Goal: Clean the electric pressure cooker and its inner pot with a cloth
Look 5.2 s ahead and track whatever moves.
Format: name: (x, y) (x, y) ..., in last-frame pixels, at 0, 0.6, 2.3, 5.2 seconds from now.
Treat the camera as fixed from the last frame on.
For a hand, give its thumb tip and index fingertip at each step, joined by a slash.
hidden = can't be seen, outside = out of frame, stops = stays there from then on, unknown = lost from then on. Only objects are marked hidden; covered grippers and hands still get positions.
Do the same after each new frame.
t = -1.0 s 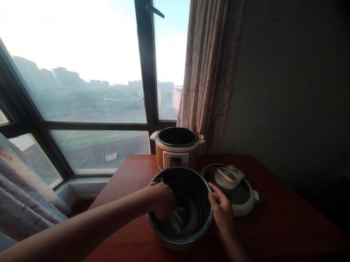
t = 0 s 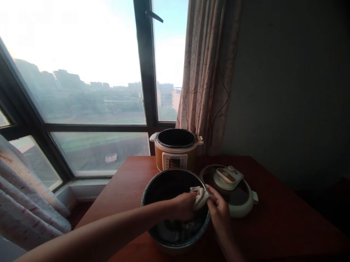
gold inner pot with dark interior: (176, 210) (177, 209) (178, 204) (180, 216)
pale green cloth: hidden (187, 194) (178, 216) (193, 174)
right hand: (206, 195)/(205, 185) (205, 195)/(206, 186) (206, 193)/(208, 185) (200, 182)/(194, 185)

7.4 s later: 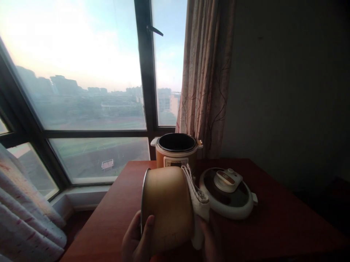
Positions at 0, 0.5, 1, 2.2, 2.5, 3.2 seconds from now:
gold inner pot with dark interior: hidden hidden (127, 181) (177, 135) (177, 141) (180, 146)
pale green cloth: (199, 205) (194, 202) (174, 223) (174, 214) stops
right hand: (199, 216)/(197, 203) (196, 191)/(193, 180) (191, 203)/(192, 199) (193, 132)/(194, 134) (192, 139)/(194, 140) (198, 148)/(198, 149)

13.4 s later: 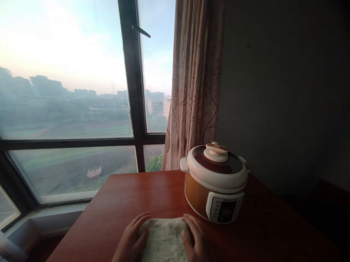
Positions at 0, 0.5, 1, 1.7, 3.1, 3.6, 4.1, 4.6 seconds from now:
left hand: (147, 227)/(151, 218) (146, 227)/(149, 220) (142, 225)/(145, 220) (142, 226)/(146, 222) (141, 227)/(147, 224) (142, 227)/(147, 224) (140, 226)/(144, 217) (170, 173)/(172, 180)
right hand: (184, 231)/(181, 221) (182, 233)/(179, 217) (188, 230)/(184, 220) (188, 227)/(183, 220) (188, 229)/(183, 221) (188, 229)/(184, 221) (192, 234)/(187, 223) (258, 172)/(255, 167)

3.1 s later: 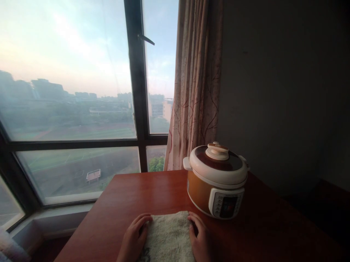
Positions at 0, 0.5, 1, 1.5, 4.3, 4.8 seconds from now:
orange and white pressure cooker body: (217, 190) (217, 190) (217, 190) (217, 190) (123, 190) (125, 190)
white and brown cooker lid: (218, 162) (218, 162) (218, 162) (218, 162) (122, 161) (122, 159)
left hand: (147, 223)/(152, 221) (148, 223)/(153, 221) (146, 222)/(150, 214) (174, 171)/(176, 178) (83, 164)/(88, 173) (133, 229)/(137, 232)
right hand: (192, 226)/(187, 218) (192, 226)/(187, 218) (196, 229)/(190, 219) (258, 170)/(255, 165) (161, 161)/(160, 162) (192, 213)/(190, 206)

